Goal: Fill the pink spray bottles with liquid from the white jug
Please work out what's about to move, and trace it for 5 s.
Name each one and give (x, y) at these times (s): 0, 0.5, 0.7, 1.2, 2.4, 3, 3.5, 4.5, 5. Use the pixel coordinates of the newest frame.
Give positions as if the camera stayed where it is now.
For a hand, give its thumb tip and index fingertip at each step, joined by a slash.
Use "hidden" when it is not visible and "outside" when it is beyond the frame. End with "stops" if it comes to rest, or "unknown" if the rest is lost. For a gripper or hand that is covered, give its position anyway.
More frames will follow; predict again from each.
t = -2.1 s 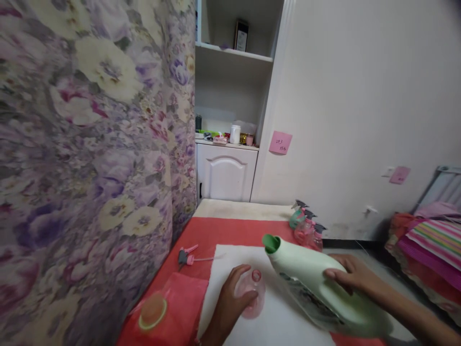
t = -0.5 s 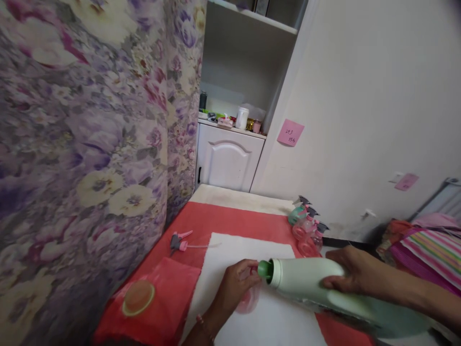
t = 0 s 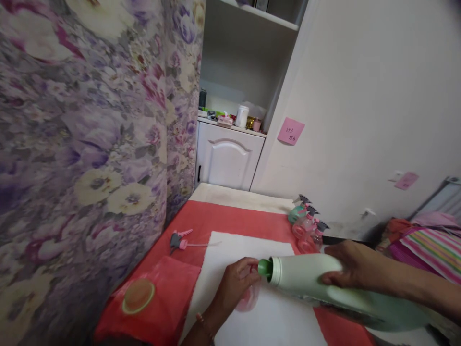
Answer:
right hand: (323, 279)/(336, 276) (323, 278)/(333, 273) (324, 278)/(332, 273) (324, 276)/(331, 271) (321, 275)/(332, 268) stops

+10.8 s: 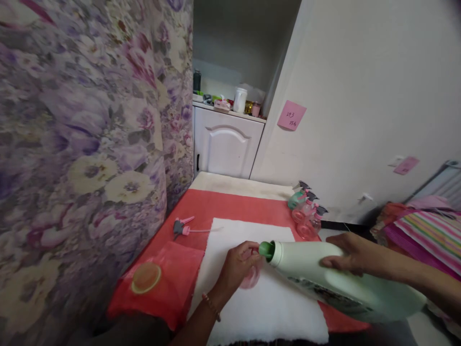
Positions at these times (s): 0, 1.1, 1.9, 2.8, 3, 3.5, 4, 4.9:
white jug with green spout: (336, 277) (265, 216) stops
left hand: (260, 257)/(262, 250) (254, 263)/(259, 245) (224, 262)/(227, 251) (221, 272)/(218, 254) (222, 277)/(219, 258) (221, 278)/(218, 258) (219, 281)/(217, 262) (219, 281)/(219, 263)
right hand: (322, 261)/(334, 264) (272, 217)/(273, 223) (275, 270)/(273, 277) (275, 270)/(274, 278) (274, 270)/(274, 278) (285, 281)/(284, 288) (284, 284)/(283, 292) (284, 285)/(284, 293)

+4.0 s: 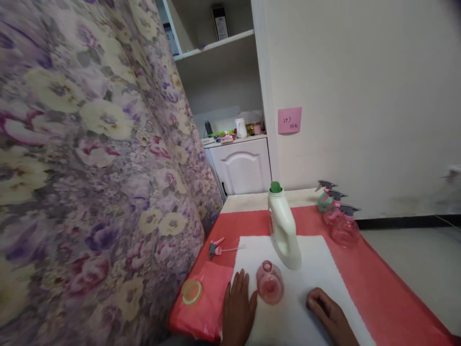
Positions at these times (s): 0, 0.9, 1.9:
left hand: (250, 294)/(247, 276) (250, 294)/(248, 277) (242, 290)/(233, 275)

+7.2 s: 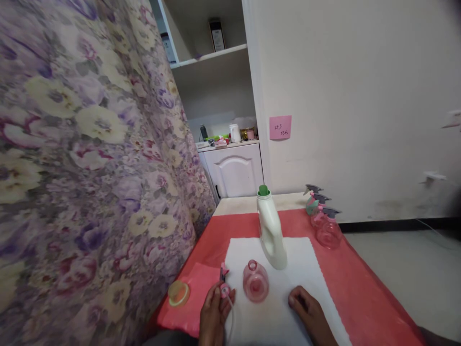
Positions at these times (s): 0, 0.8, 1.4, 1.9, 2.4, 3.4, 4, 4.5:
translucent pink spray bottle: (256, 281) (256, 281) (256, 281) (256, 281) (256, 281) (262, 294) (273, 303) (280, 309)
grey and pink spray trigger head with tube: (223, 281) (215, 277) (209, 247) (244, 254) (249, 255) (246, 254) (256, 256) (261, 253)
left hand: (225, 286)/(221, 285) (217, 290)/(217, 288) (217, 252)/(207, 246) (248, 262)/(239, 251) (255, 263)/(250, 257) (251, 267)/(253, 261) (261, 271)/(258, 261) (263, 268)/(264, 260)
right hand: (289, 296)/(294, 306) (289, 297)/(293, 306) (289, 295)/(294, 304) (290, 295)/(294, 305) (282, 298)/(283, 293) (264, 315)/(265, 272) (274, 331)/(278, 282) (283, 332)/(273, 284)

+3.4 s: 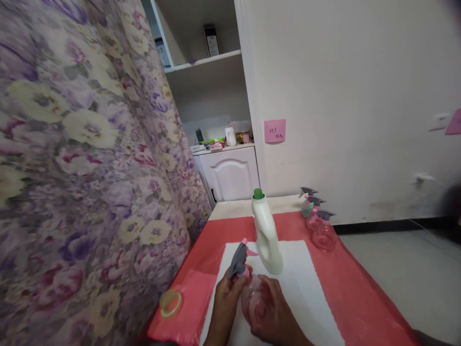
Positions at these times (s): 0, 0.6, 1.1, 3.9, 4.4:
translucent pink spray bottle: (257, 302) (268, 311) (274, 317) (277, 322) (278, 324)
grey and pink spray trigger head with tube: (240, 260) (247, 262) (250, 259) (250, 265) (249, 267)
left hand: (245, 274)/(247, 268) (255, 278)/(252, 267) (257, 275)/(259, 266) (254, 280)/(263, 279) (254, 282)/(265, 283)
right hand: (259, 324)/(260, 278) (269, 340)/(273, 288) (278, 342)/(268, 291) (288, 301)/(268, 298) (275, 297)/(255, 308)

